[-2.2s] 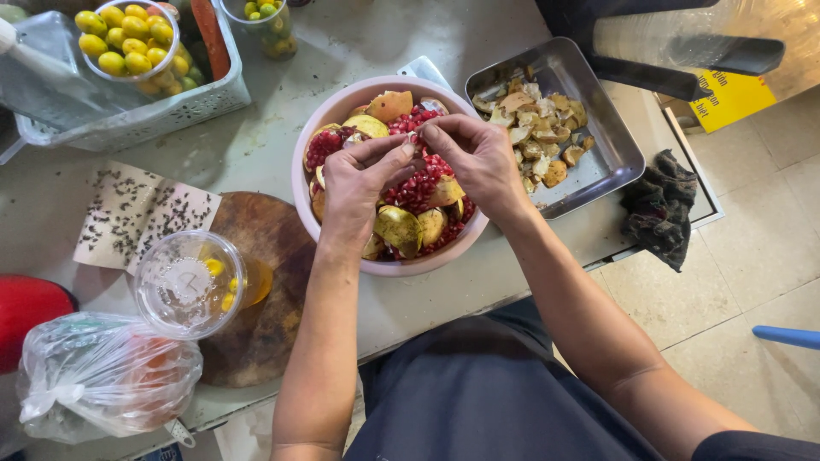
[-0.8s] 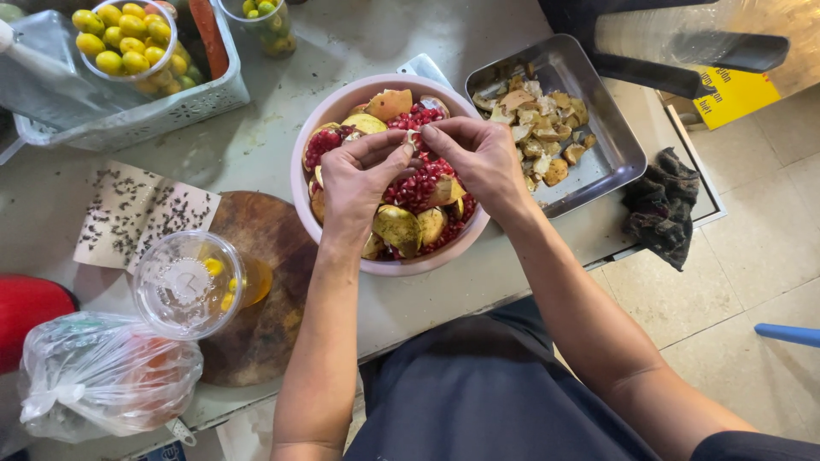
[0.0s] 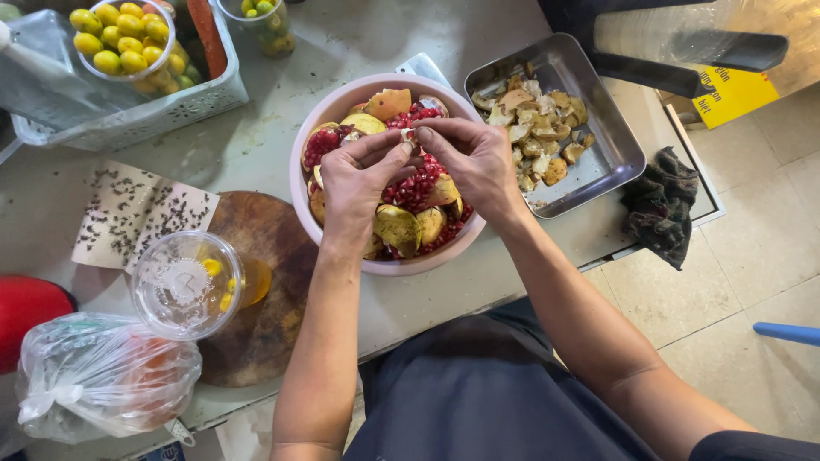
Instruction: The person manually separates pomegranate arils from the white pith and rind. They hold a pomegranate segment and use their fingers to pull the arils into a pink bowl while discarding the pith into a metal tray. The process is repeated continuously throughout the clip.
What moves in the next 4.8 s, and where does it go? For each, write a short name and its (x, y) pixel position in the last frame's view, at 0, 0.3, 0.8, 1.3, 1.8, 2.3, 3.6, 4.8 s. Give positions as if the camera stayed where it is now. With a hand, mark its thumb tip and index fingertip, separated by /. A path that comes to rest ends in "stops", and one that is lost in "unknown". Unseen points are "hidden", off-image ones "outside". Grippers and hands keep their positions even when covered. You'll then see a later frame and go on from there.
small pomegranate rind piece with pith: (409, 136) (407, 136) (415, 138) (418, 140) (410, 136) (413, 131) (516, 125) hidden
left hand: (404, 146)/(405, 130) (401, 142)/(404, 125) (406, 148)/(406, 132) (413, 151)/(409, 127) (404, 144)/(402, 122) (406, 145)/(406, 129) (508, 99)/(515, 81) (422, 147)/(414, 148)
right hand: (422, 134)/(416, 123) (430, 128)/(420, 117) (425, 135)/(415, 129) (430, 144)/(418, 126) (421, 142)/(416, 130) (419, 139)/(418, 127) (536, 106)/(523, 97) (437, 150)/(436, 140)

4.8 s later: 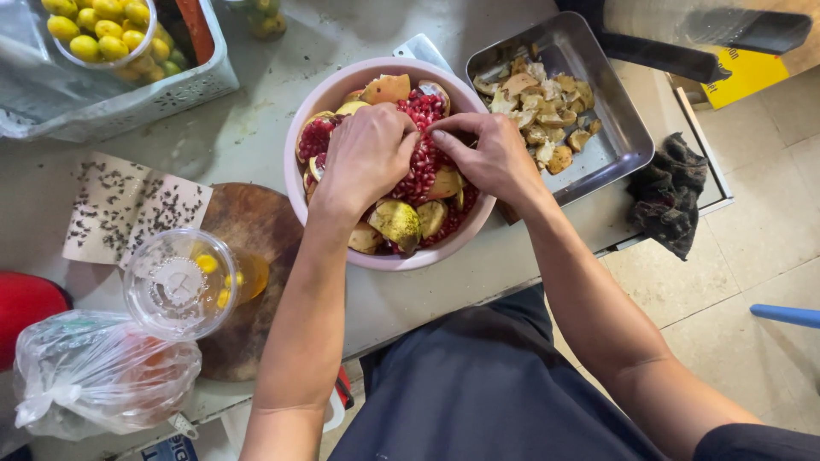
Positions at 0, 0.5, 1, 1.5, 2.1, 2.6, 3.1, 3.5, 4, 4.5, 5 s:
left hand: (420, 133)/(412, 134) (424, 140)/(419, 131) (414, 128)/(403, 118) (384, 108)/(380, 105) (374, 104)/(373, 104) (427, 119)/(421, 105) (451, 98)/(447, 103) (410, 100)/(404, 79) (414, 110)/(406, 100) (428, 104)/(426, 106) (508, 109)/(504, 161)
right hand: (436, 136)/(435, 125) (442, 138)/(437, 128) (439, 126)/(434, 120) (443, 115)/(439, 104) (420, 109)/(420, 103) (427, 98)/(425, 98) (543, 108)/(547, 89) (457, 119)/(460, 109) (437, 109)/(444, 109) (507, 82)/(508, 87) (528, 116)/(526, 98)

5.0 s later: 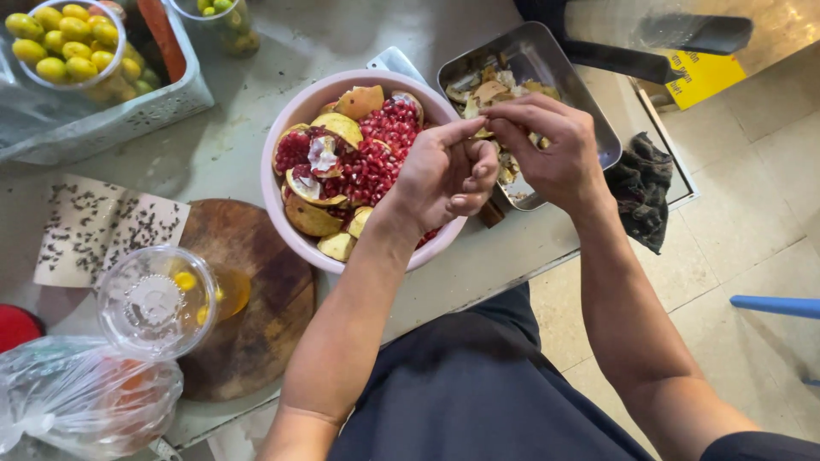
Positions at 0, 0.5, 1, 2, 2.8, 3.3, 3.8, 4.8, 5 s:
pomegranate segment with white membrane: (324, 154) (324, 154) (324, 154) (333, 142) (351, 130) (348, 124) (354, 126) (351, 126) (343, 127)
left hand: (475, 117)/(474, 167) (487, 127)/(489, 173) (502, 107)/(568, 205) (315, 141)/(315, 132) (359, 140)/(339, 108) (356, 136)/(335, 97) (367, 142)/(345, 100) (360, 135)/(337, 92) (346, 132)/(328, 102)
right hand: (494, 123)/(490, 106) (504, 132)/(501, 121) (532, 112)/(538, 105) (356, 161)/(353, 146) (379, 130)/(373, 120) (382, 128)/(375, 123) (379, 126)/(378, 123) (386, 117)/(380, 111) (383, 122)/(376, 108)

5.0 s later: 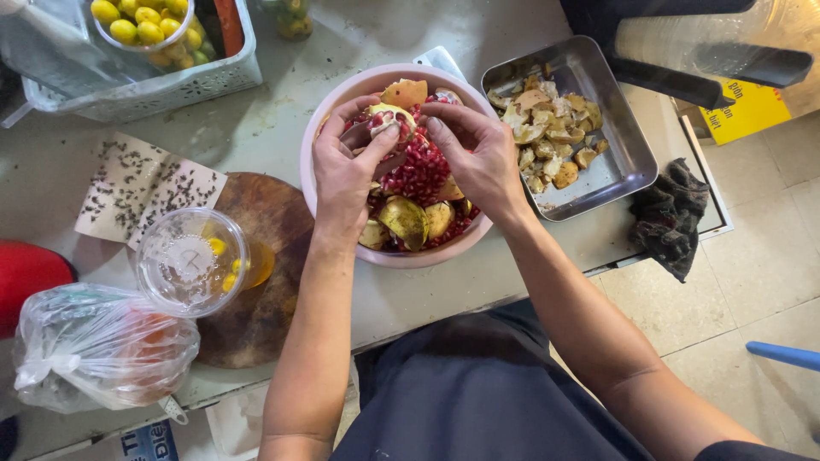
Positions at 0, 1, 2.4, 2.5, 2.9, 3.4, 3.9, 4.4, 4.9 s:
pomegranate segment with white membrane: (389, 124) (407, 133) (448, 134) (444, 137) (438, 144) (432, 147) (425, 130) (419, 133) (417, 139)
left hand: (392, 129)/(378, 98) (379, 95)/(402, 108) (424, 102)/(440, 123) (426, 105)/(438, 116) (419, 108)/(441, 136) (426, 138)/(430, 136) (424, 140)/(414, 111) (422, 139)/(410, 109) (410, 134)/(406, 119)
right hand: (430, 124)/(424, 109) (418, 114)/(397, 116) (465, 110)/(449, 101) (447, 110)/(440, 115) (456, 103)/(436, 122) (467, 90)/(444, 123) (444, 111)/(437, 101) (428, 126)/(435, 100) (428, 131)/(429, 108)

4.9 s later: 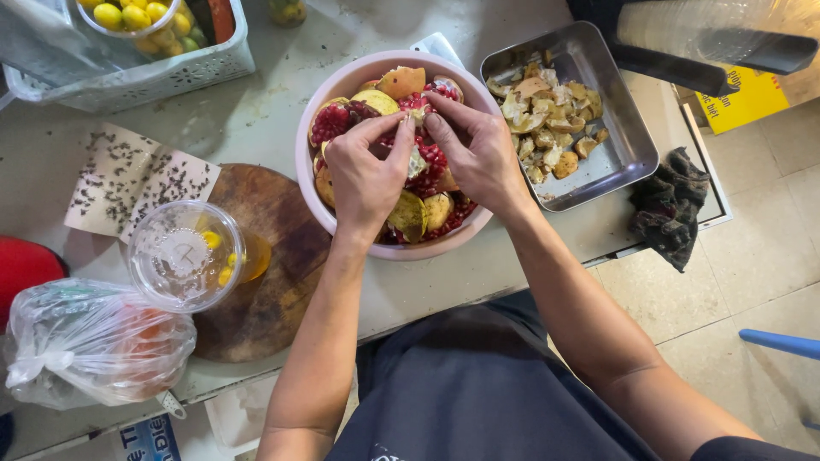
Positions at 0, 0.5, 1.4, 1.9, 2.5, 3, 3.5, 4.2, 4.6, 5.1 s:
left hand: (411, 120)/(406, 105) (413, 122)/(408, 104) (399, 116)/(391, 99) (403, 114)/(394, 97) (406, 124)/(408, 111) (409, 126)/(413, 114) (410, 128)/(414, 115) (392, 118)/(403, 109) (404, 120)/(414, 106) (424, 123)/(423, 101)
right hand: (428, 117)/(429, 93) (423, 121)/(424, 96) (424, 113)/(417, 103) (425, 110)/(414, 112) (425, 109)/(423, 92) (431, 112)/(423, 95) (430, 114)/(423, 96) (437, 117)/(429, 107) (441, 117)/(437, 112) (438, 116)/(437, 103)

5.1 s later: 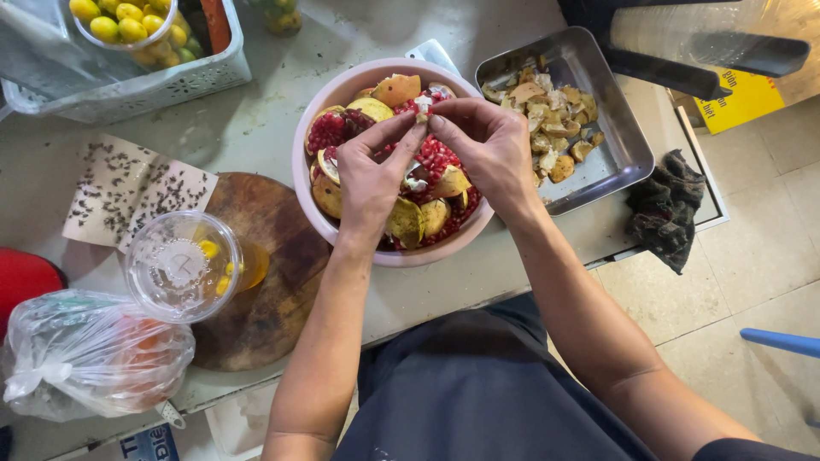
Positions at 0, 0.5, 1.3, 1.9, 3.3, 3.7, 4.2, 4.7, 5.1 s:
pomegranate segment with white membrane: (420, 118) (415, 128) (406, 142) (402, 147) (394, 153) (472, 142) (490, 127) (506, 114) (482, 108)
left hand: (421, 129)/(419, 108) (410, 132)/(418, 118) (410, 142)/(416, 126) (410, 151)/(415, 137) (386, 108)/(419, 113) (482, 91)/(518, 99) (594, 78)/(588, 110) (489, 64)/(520, 73) (473, 113)/(472, 85)
right hand: (433, 122)/(433, 110) (436, 120)/(426, 111) (428, 122)/(427, 115) (435, 119)/(418, 127) (443, 114)/(440, 105) (556, 103)/(554, 87) (598, 148)/(608, 122) (517, 141)/(523, 114) (502, 125)/(510, 105)

